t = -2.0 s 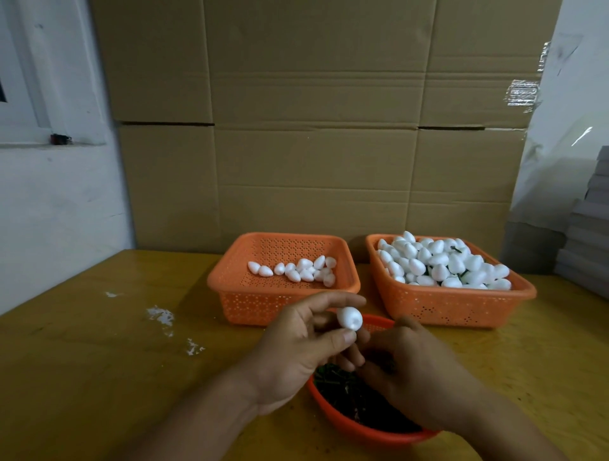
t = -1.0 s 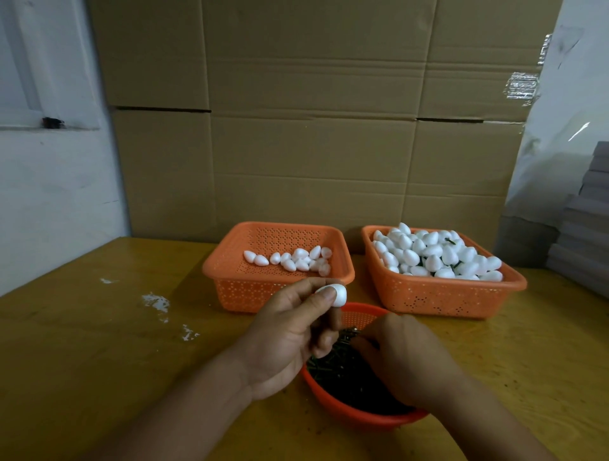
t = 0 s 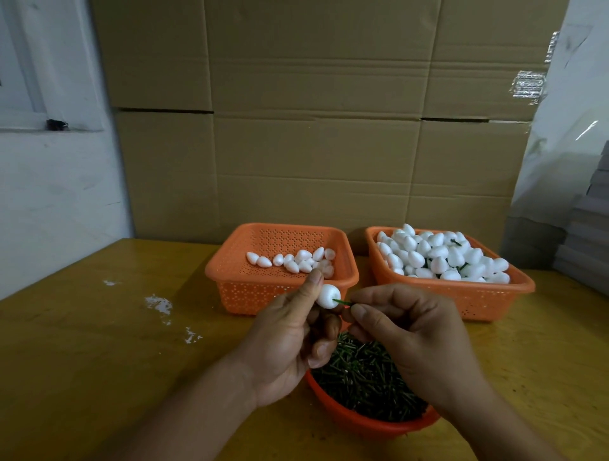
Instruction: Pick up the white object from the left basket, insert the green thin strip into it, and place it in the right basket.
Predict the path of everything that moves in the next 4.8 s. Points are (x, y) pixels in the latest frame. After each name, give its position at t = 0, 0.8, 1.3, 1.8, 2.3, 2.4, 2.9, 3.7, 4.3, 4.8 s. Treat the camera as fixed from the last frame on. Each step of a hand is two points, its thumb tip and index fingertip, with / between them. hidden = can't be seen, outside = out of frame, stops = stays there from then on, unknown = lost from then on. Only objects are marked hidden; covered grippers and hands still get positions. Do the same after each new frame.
white foam bud: (328, 297) (332, 300) (337, 305) (341, 284) (338, 285) (343, 281) (431, 220) hidden hidden hidden
thin green stem: (344, 302) (343, 307) hidden hidden hidden hidden (437, 232) hidden hidden hidden
left hand: (323, 272)/(344, 301) (331, 279)/(344, 314) (339, 282)/(341, 320) (352, 296)/(354, 311) (354, 295)/(353, 313) (347, 289)/(357, 296) (356, 313)/(362, 315) (360, 317)/(364, 325) (336, 294)/(328, 303) (290, 254)/(298, 248)
right hand: (358, 312)/(350, 303) (347, 317)/(343, 316) (342, 321)/(342, 323) (346, 305)/(343, 312) (346, 310)/(337, 312) (349, 304)/(345, 305) (436, 232)/(430, 233) (446, 241)/(444, 254) (409, 290)/(391, 270) (384, 317)/(372, 293)

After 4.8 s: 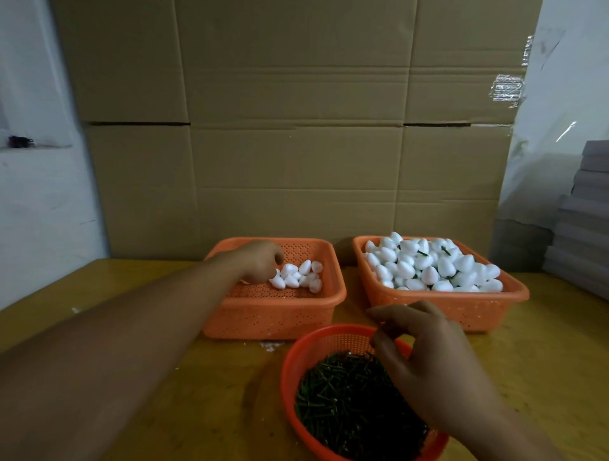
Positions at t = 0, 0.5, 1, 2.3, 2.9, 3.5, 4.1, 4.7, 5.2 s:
left hand: (274, 269)/(283, 262) (280, 288)/(286, 285) (277, 289)/(287, 289) (328, 338)/(336, 311) (316, 309)/(331, 313) (309, 298)/(327, 318) (312, 299)/(328, 320) (312, 300)/(323, 327) (310, 301)/(322, 327)
right hand: (373, 339)/(359, 313) (364, 342)/(353, 312) (361, 344)/(349, 315) (359, 364)/(335, 356) (340, 406)/(346, 390) (325, 384)/(353, 384) (331, 376)/(347, 382) (351, 348)/(350, 379) (354, 363)/(346, 349)

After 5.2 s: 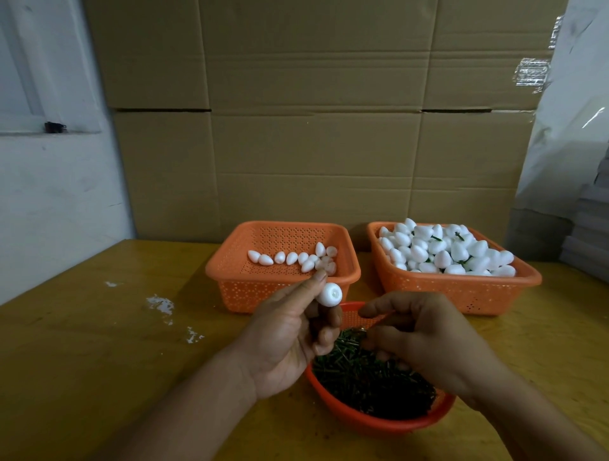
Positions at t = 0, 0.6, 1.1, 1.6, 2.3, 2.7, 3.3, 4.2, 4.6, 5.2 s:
white foam bud: (329, 294) (328, 298) (332, 302) (339, 306) (343, 291) (339, 290) (388, 256) hidden hidden hidden
thin green stem: (364, 332) (346, 302) (346, 306) (347, 314) hidden hidden hidden hidden hidden hidden
left hand: (330, 274)/(339, 298) (330, 271)/(342, 295) (337, 279)/(338, 311) (347, 289)/(340, 310) (358, 299)/(357, 309) (356, 294)/(349, 311) (349, 293)/(359, 302) (369, 314)/(367, 330) (369, 322)/(337, 348) (322, 271)/(309, 274)
right hand: (368, 334)/(361, 320) (364, 311)/(348, 300) (352, 317)/(345, 311) (349, 318)/(344, 312) (349, 317)/(348, 325) (343, 317)/(342, 323) (388, 276)/(389, 281) (463, 245)/(467, 252) (467, 247)/(465, 238) (425, 296)/(397, 296)

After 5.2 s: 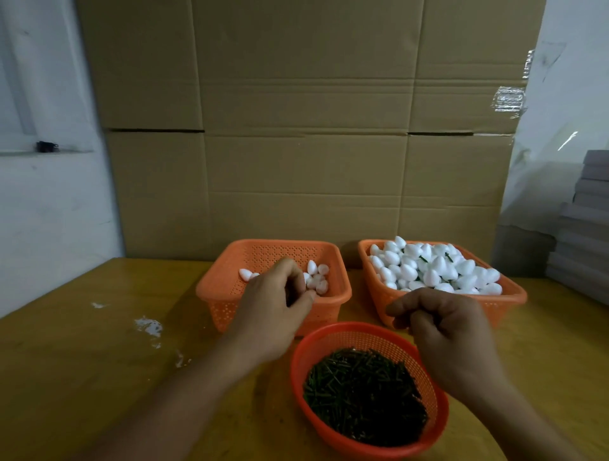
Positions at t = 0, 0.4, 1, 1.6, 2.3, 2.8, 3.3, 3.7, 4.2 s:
white foam bud: hidden hidden hidden (319, 277) (333, 322) (347, 342) (333, 315) (320, 319) (317, 319)
left hand: (313, 292)/(300, 296) (300, 271)/(306, 265) (320, 290)/(324, 286) (317, 283)/(323, 281) (336, 331)/(339, 317) (352, 342)/(369, 325) (337, 323)/(344, 313) (324, 305)/(326, 312) (317, 298)/(332, 315)
right hand: (414, 317)/(386, 318) (398, 327)/(369, 331) (403, 327)/(374, 330) (388, 348)/(358, 354) (385, 357)/(353, 360) (331, 422)/(342, 382) (343, 393)/(353, 398) (348, 350)/(340, 342) (348, 348)/(354, 339)

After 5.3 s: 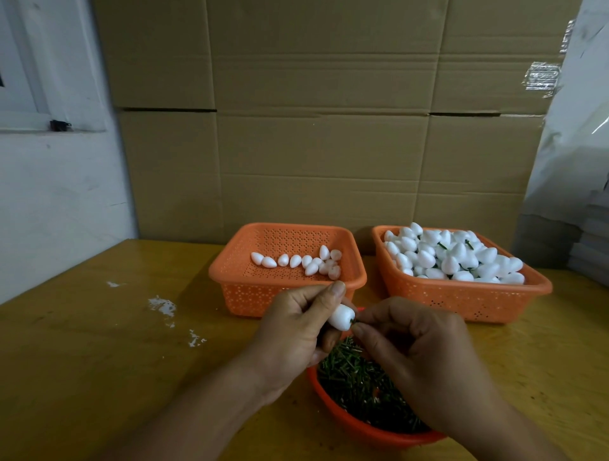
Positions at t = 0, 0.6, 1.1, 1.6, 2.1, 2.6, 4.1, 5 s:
white foam bud: (342, 317) (352, 297) (351, 296) (349, 296) (389, 274) (438, 264) (434, 270) (434, 270)
thin green stem: (354, 321) (362, 313) (374, 304) (385, 297) (396, 290) (450, 272) hidden hidden
left hand: (341, 288)/(355, 318) (357, 310)/(369, 304) (359, 304)/(364, 310) (359, 300)/(359, 314) (362, 308)/(366, 308) (362, 315)/(351, 340) (298, 259)/(292, 264) (321, 298)/(328, 282)
right hand: (357, 333)/(352, 330) (360, 323)/(358, 323) (357, 320)/(354, 323) (354, 317)/(350, 329) (395, 299)/(393, 302) (456, 273)/(448, 271) (412, 309)/(384, 297) (406, 315)/(378, 309)

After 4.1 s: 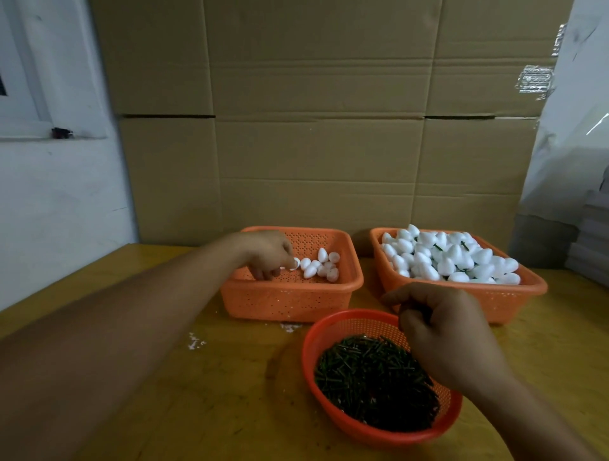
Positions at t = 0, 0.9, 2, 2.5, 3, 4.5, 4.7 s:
white foam bud: hidden hidden hidden (341, 249) (347, 304) (330, 302) (330, 304)
left hand: (296, 262)/(291, 267) (319, 300)/(326, 284) (325, 284)/(334, 273) (341, 256)/(347, 245) (347, 314)/(360, 301) (332, 287)/(342, 303) (329, 284)/(342, 306)
right hand: (407, 310)/(379, 298) (402, 316)/(374, 310) (399, 321)/(370, 316) (393, 326)/(368, 322) (360, 353)/(349, 345) (358, 321)/(364, 329) (355, 320)/(359, 310)

